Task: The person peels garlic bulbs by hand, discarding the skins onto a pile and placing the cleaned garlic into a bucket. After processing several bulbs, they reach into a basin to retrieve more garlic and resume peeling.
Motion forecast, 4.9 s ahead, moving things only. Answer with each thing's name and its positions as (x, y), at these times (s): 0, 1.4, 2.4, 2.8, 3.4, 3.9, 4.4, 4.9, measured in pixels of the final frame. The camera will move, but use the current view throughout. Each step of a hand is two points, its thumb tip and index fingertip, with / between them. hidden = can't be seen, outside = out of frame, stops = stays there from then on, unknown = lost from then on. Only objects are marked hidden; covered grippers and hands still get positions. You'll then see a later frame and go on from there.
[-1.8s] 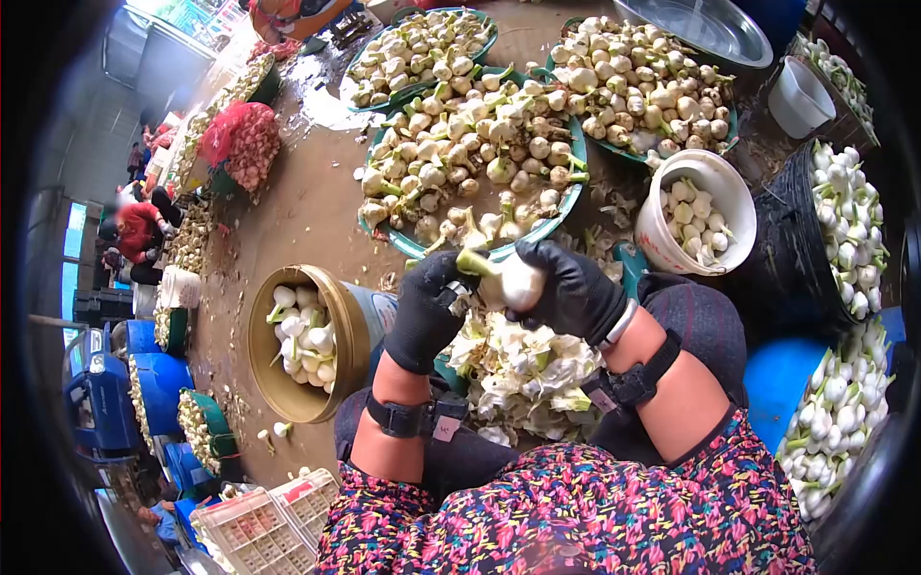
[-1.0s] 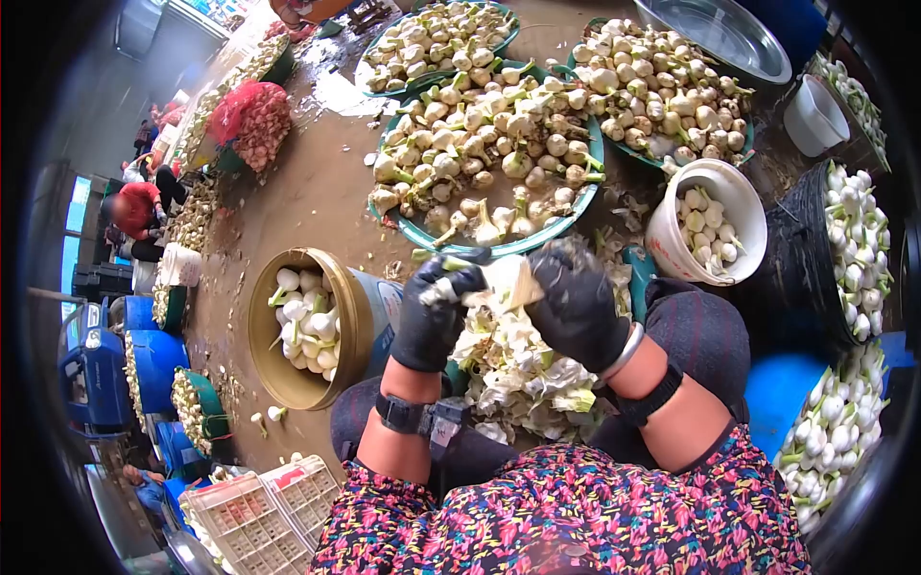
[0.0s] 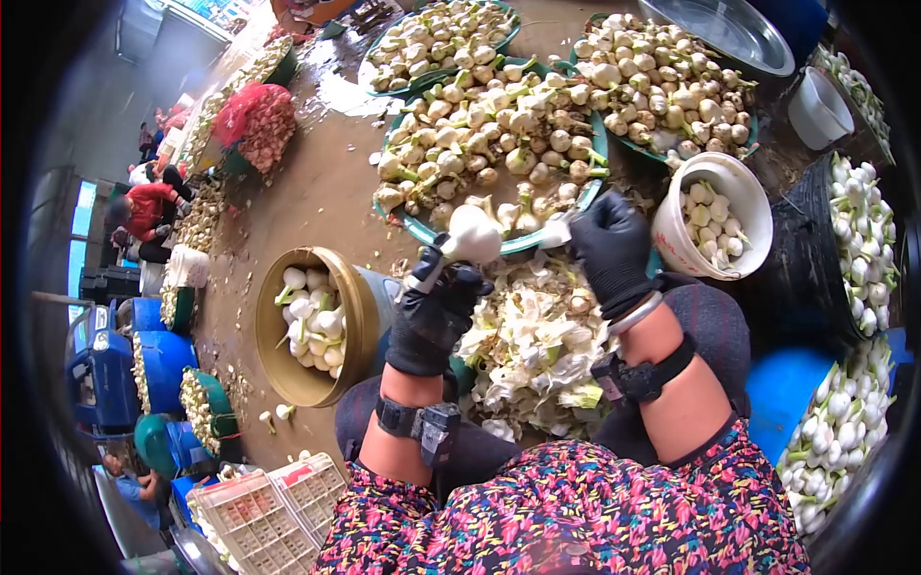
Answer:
garlic bulb with green stem: hidden hidden (508, 340) (518, 283) (534, 333) (529, 313) (462, 263) (436, 274)
left hand: (429, 257)/(439, 235) (574, 309)/(580, 292) (482, 345)/(483, 323) (487, 310)/(485, 295) (509, 298)/(505, 273) (476, 303)/(488, 287) (445, 285)/(442, 266) (408, 294)/(415, 267)
right hand: (574, 215)/(588, 228) (628, 213)/(624, 199) (496, 382)/(497, 312) (507, 320)/(513, 252) (536, 288)/(521, 320) (527, 286)/(519, 262) (511, 322)/(509, 298) (539, 310)/(535, 303)

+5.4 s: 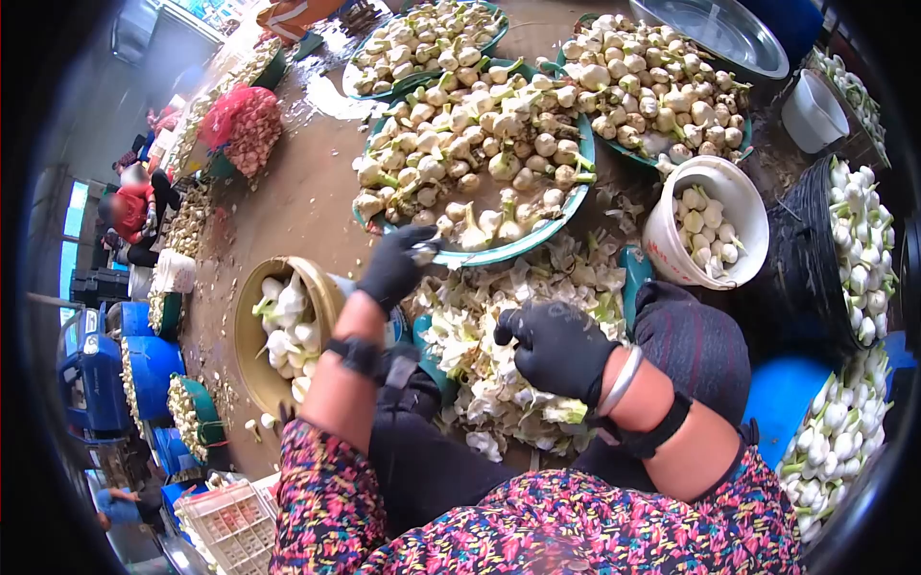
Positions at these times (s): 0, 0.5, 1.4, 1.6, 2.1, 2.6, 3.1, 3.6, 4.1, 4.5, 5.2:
garlic bulb with green stem: (472, 236) (477, 230) (506, 272) (503, 280) (506, 315) (481, 311) (411, 281) hidden hidden hidden hidden
garlic bulb with green stem: hidden hidden hidden hidden hidden hidden hidden hidden (500, 237) (497, 286) (507, 302)
left hand: (430, 251)/(432, 233) (472, 227)/(474, 223) (466, 302)/(470, 276) (475, 305)/(482, 286) (472, 307)/(474, 273) (453, 303)/(454, 285) (356, 282)/(366, 260) (447, 249)/(456, 225) (484, 243)/(489, 232) (463, 301)/(471, 278) (472, 306)/(478, 297)
right hand: (515, 347)/(509, 339) (520, 303)/(525, 277) (489, 306)/(509, 235) (488, 313)/(510, 240) (515, 289)/(481, 312) (501, 320)/(491, 292) (534, 363)/(534, 358) (512, 362)/(526, 361) (522, 296)/(528, 230) (494, 314)/(498, 251) (520, 280)/(495, 285)

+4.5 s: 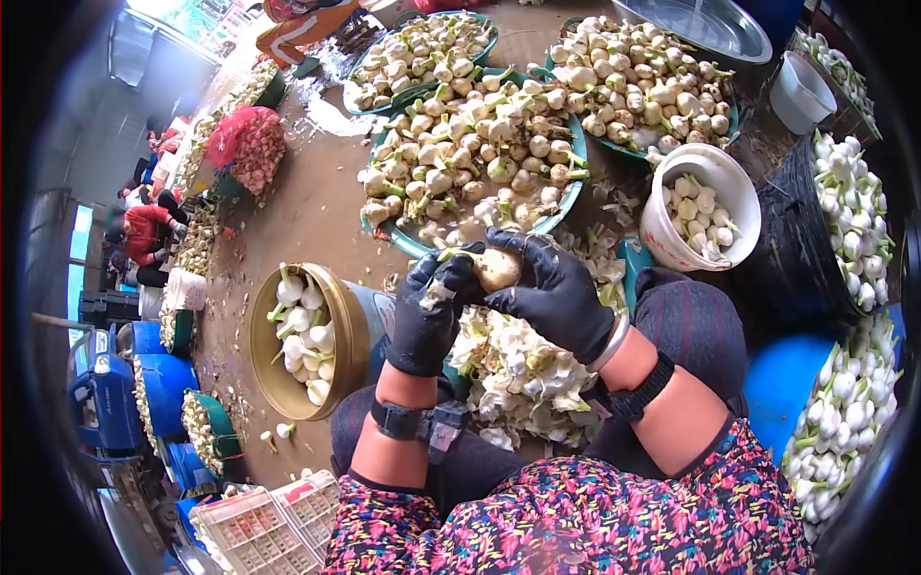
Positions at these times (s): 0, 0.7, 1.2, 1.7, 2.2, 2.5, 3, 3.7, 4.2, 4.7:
garlic bulb with green stem: (497, 269) (507, 284) (507, 297) (457, 279) hidden hidden hidden hidden hidden hidden
garlic bulb with long green stem: hidden hidden hidden hidden hidden hidden (467, 231) (503, 272) (502, 281) (507, 265)
left hand: (467, 286)/(473, 264) (475, 290)/(480, 282) (479, 303)/(484, 273) (431, 273)/(439, 262) (296, 306)/(295, 300) (435, 250)/(445, 237) (454, 223)/(462, 216) (473, 292)/(482, 275) (469, 283)/(482, 275) (478, 275)/(486, 256)
right hand: (495, 293)/(495, 237) (517, 262)/(495, 270) (509, 268)/(497, 288) (524, 372)/(521, 365) (510, 335)/(510, 327) (510, 319)/(502, 295) (505, 284)/(509, 242) (500, 295)/(496, 254) (502, 272)/(495, 260) (494, 276)/(501, 239)

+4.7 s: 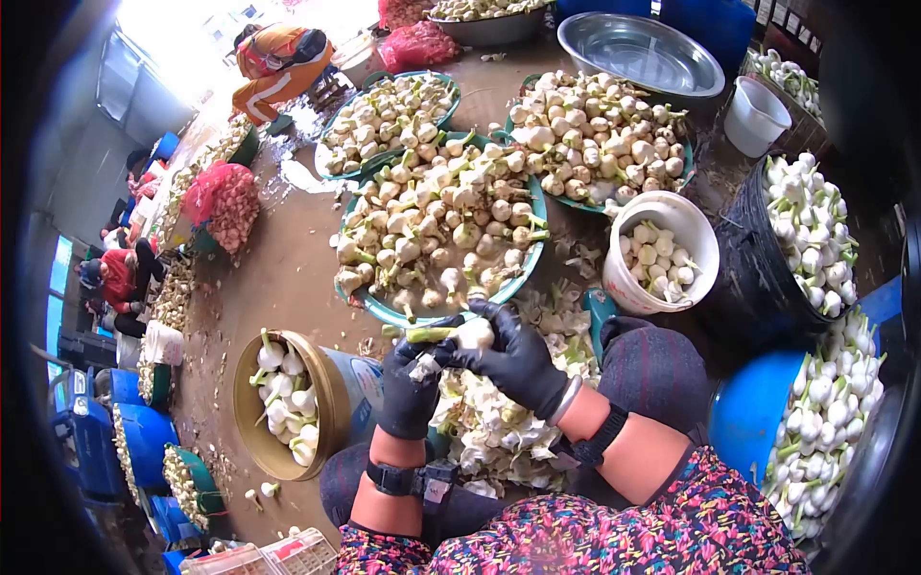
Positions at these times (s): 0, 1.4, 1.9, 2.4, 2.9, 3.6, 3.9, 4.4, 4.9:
garlic bulb with long green stem: (473, 335) (465, 337) (450, 343) (464, 341) (412, 306) hidden hidden hidden hidden
garlic bulb with short stem: hidden hidden hidden hidden hidden (447, 288) (456, 275) (460, 339) (469, 326)
left hand: (447, 346)/(454, 328) (448, 359)/(441, 338) (437, 355)/(429, 339) (465, 365)/(458, 356) (395, 318)/(403, 312) (449, 296)/(444, 287) (438, 291)/(442, 277) (435, 346)/(447, 328) (444, 350)/(445, 331)
right hand: (462, 347)/(466, 311) (478, 341)/(485, 315) (476, 371)/(484, 361) (487, 333)/(489, 340) (521, 312)/(523, 321) (485, 350)/(494, 339) (473, 339)/(484, 285) (458, 366)/(457, 313) (465, 346)/(465, 304)

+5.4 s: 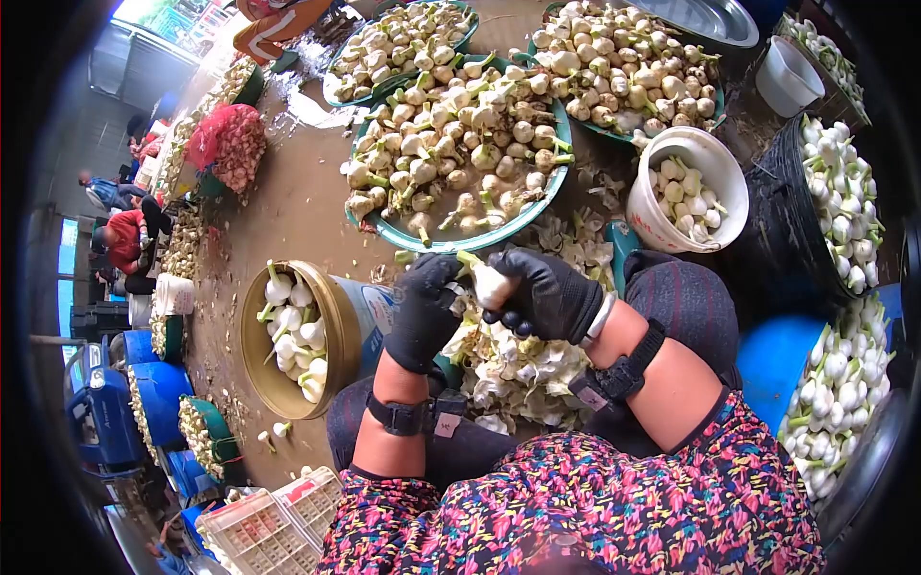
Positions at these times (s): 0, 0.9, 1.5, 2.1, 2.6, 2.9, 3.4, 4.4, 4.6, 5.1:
garlic bulb with short stem: (492, 286) (496, 281) (487, 283) (445, 258) (466, 281) (478, 297) (475, 275) hidden hidden hidden
small garlic bulb with green stem: hidden hidden hidden hidden hidden hidden hidden hidden (476, 225) (484, 255)
left hand: (456, 286)/(465, 268) (464, 279)/(469, 258) (464, 280)/(469, 255) (442, 271)/(433, 244) (480, 289)/(475, 262) (487, 296)/(478, 276) (456, 271)/(463, 262) (481, 233)/(484, 220) (474, 230)/(476, 218) (458, 273)/(467, 256)
right hand: (493, 262)/(483, 288) (493, 298)/(483, 283) (492, 257)/(483, 259) (508, 270)/(507, 249) (499, 280)/(495, 275) (508, 316)/(497, 302) (550, 340)/(538, 334) (522, 317)/(513, 299) (520, 305)/(515, 287) (478, 285)/(478, 223)

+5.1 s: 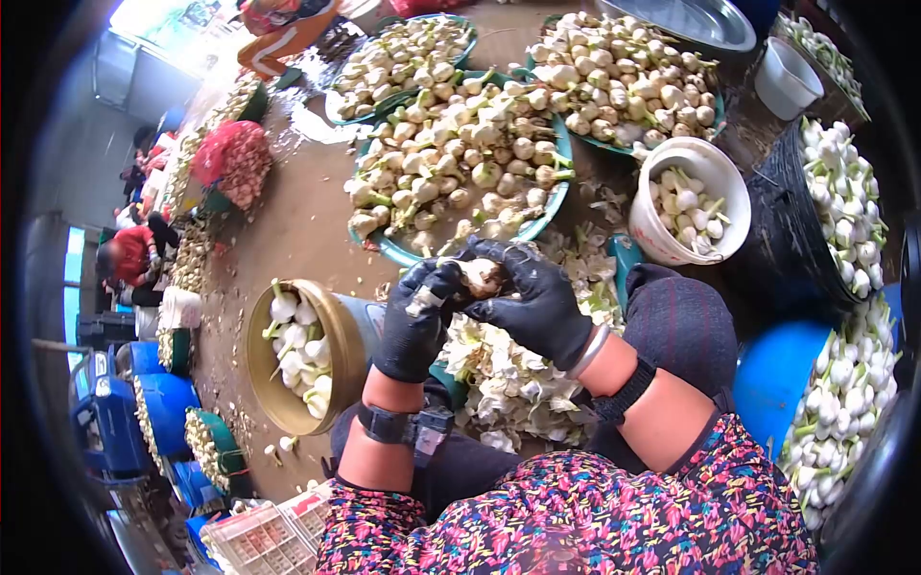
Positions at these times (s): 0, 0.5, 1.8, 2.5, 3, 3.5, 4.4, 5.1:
small garlic bulb with green stem: (481, 277) (479, 276) (486, 277) (459, 267) (470, 246) (532, 214) (540, 211) (660, 128)
left hand: (457, 295)/(465, 278) (450, 290)/(457, 289) (449, 290)/(456, 263) (451, 283)/(453, 262) (453, 268)/(464, 250) (497, 224)/(517, 203) (515, 238)/(530, 242) (490, 139)/(502, 132)
right hand: (475, 308)/(474, 247) (473, 300)/(467, 257) (499, 271)/(484, 257) (498, 337)/(515, 325) (539, 251)/(544, 252) (547, 229)/(558, 233) (563, 234)/(569, 208) (567, 246)/(566, 248)

